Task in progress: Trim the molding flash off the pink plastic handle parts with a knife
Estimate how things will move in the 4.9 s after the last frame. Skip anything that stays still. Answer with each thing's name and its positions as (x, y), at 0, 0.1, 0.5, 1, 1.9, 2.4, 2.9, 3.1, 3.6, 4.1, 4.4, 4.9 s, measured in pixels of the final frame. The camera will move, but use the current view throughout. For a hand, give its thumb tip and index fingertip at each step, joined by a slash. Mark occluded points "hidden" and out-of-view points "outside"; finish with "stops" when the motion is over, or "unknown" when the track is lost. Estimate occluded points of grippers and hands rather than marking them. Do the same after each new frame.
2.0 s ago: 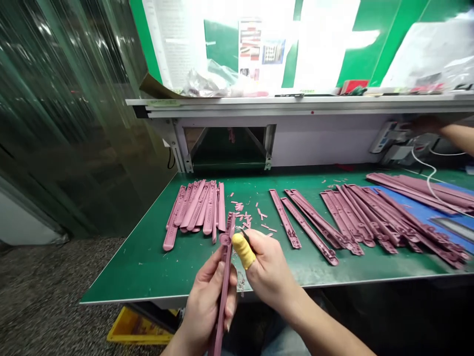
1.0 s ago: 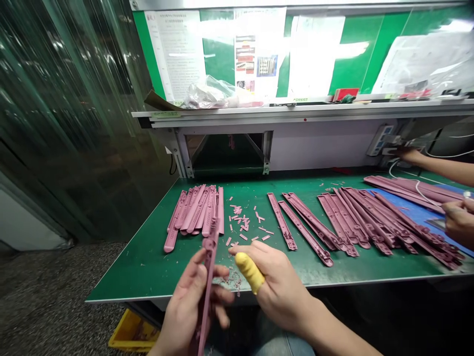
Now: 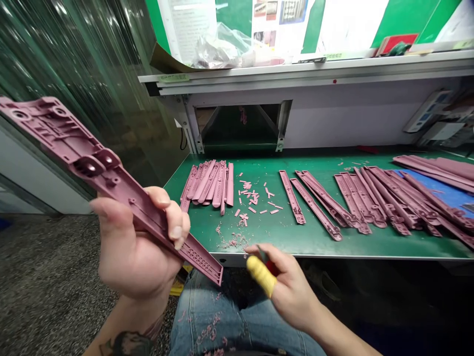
red-handled trimming knife: (265, 260) (245, 280) (264, 242) (245, 236) (244, 232) (248, 239) (224, 261) (225, 250) (226, 248) (234, 279) (229, 258) (284, 210)
pink plastic handle part: (130, 198) (143, 203) (183, 240) (191, 193) (208, 237) (193, 200) (205, 225) (209, 225) (211, 222) (210, 216) (219, 223) (269, 193)
left hand: (102, 190)/(145, 179) (113, 185)/(150, 178) (213, 260)/(236, 241) (207, 229)/(237, 223) (221, 249)/(231, 222) (207, 230)/(233, 227) (208, 203)/(211, 204) (213, 200)/(215, 201) (208, 201)/(219, 196) (217, 201)/(216, 197) (231, 204)/(230, 197) (241, 185)/(239, 181)
right hand: (246, 274)/(242, 261) (230, 298)/(231, 269) (253, 247)/(248, 258) (238, 238)/(251, 244) (242, 231)/(250, 237) (240, 252)/(244, 250) (216, 292)/(226, 268) (205, 293)/(228, 268) (213, 289)/(226, 269) (233, 295)/(224, 287) (235, 265)/(229, 254) (272, 211)/(276, 219)

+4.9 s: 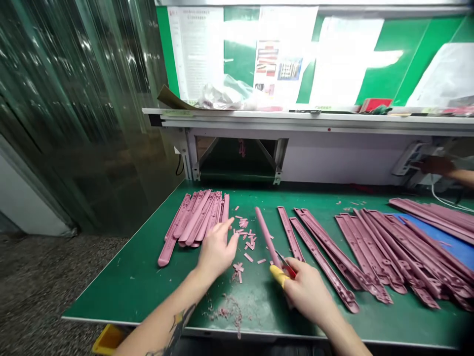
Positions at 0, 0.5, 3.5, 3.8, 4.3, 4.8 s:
red-handled trimming knife: (287, 267) (284, 277) (266, 270) (253, 264) (253, 261) hidden
pink plastic handle part: (270, 245) (289, 243) stops
pink plastic handle part: hidden (224, 221) hidden (224, 316) (226, 320) (200, 299)
pink plastic handle part: hidden (235, 222) (247, 225) stops
left hand: (237, 230)/(235, 222) (241, 204)/(237, 203) unknown
right hand: (272, 267)/(277, 278) (291, 289)/(279, 279) (265, 282)/(252, 275) (241, 279)/(251, 273) (242, 278)/(258, 286) unknown

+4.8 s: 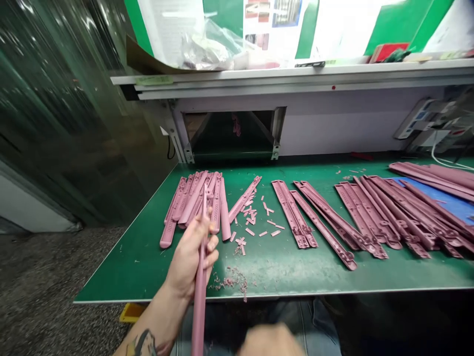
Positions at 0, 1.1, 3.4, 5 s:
red-handled trimming knife: hidden (252, 277) (282, 281) (247, 286)
pink plastic handle part: (201, 272) (219, 285) (199, 274) (210, 310)
left hand: (211, 218)/(215, 218) (223, 242)/(227, 231) (217, 300)/(241, 277) (220, 312)/(225, 274)

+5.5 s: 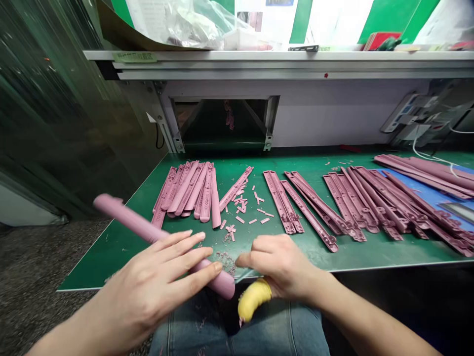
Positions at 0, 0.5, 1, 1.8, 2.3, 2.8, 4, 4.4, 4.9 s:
red-handled trimming knife: (248, 276) (262, 255) (317, 193) (269, 239) (268, 226) (260, 215) (230, 299) (236, 237) (260, 204)
pink plastic handle part: (164, 242) (213, 240) (304, 206) (296, 208) stops
pink plastic handle part: (236, 189) (236, 189) (237, 180) (193, 259) (191, 254) (189, 249) (204, 254) (218, 252) (217, 254)
left hand: (185, 278)/(219, 269) (231, 213)/(231, 192) (252, 173)/(249, 171) (174, 267)/(189, 244) unknown
right hand: (236, 297)/(240, 269) (239, 286)/(244, 230) (308, 196)/(310, 197) (270, 248)/(252, 222) (276, 242)/(250, 220) (262, 226)/(248, 208) (225, 314)/(218, 294) (241, 247)/(236, 235) (265, 209)/(255, 211)

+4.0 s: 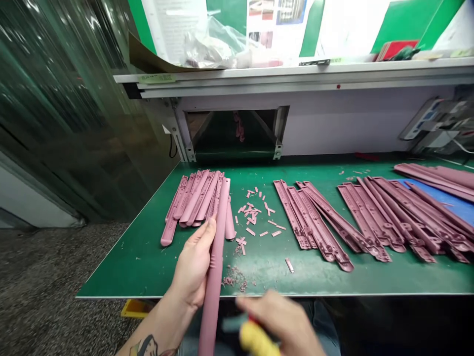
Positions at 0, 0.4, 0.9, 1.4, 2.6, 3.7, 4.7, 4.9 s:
red-handled trimming knife: (244, 320) (249, 252) (273, 218) (259, 223) (266, 234) (228, 318) (282, 298) (272, 282)
pink plastic handle part: (216, 267) (232, 267) (233, 268) (234, 287) (243, 268) (184, 236) (198, 257) (201, 273)
left hand: (216, 218)/(220, 217) (233, 233)/(235, 225) (243, 254)/(240, 243) (242, 258)/(242, 240) (240, 269)/(245, 250) (186, 255)/(199, 236) (214, 254)/(228, 229) (222, 280)/(242, 259)
right hand: (240, 337)/(231, 314) (254, 264)/(249, 249) (279, 224)/(267, 225) (248, 235)/(267, 235) (256, 238)/(258, 256) (232, 327)/(226, 330) (242, 308)/(247, 310) (268, 294)/(261, 294)

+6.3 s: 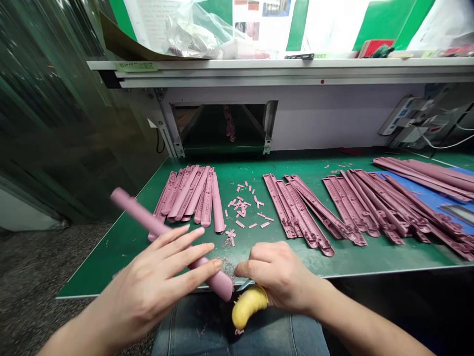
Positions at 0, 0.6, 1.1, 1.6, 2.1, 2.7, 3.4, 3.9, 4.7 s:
red-handled trimming knife: (247, 283) (230, 283) (217, 283) (216, 290) (223, 295) (233, 301) (260, 260) (288, 219) (283, 233)
pink plastic handle part: (174, 244) (203, 268) (200, 254) (202, 250) (188, 257) (200, 250) (219, 244) (276, 201) (282, 187)
pink plastic handle part: hidden hidden hidden hidden hidden hidden hidden (206, 196) (196, 244)
left hand: (190, 278)/(221, 265) (180, 280)/(211, 259) (202, 218)/(203, 224) (194, 220)/(210, 212) (191, 218)/(196, 218) (206, 220)/(206, 214) (229, 217)/(224, 206) (222, 179)/(217, 175) (196, 253)/(214, 226)
right hand: (235, 306)/(239, 275) (270, 263)/(262, 274) outside/(221, 310) outside/(222, 321) unknown

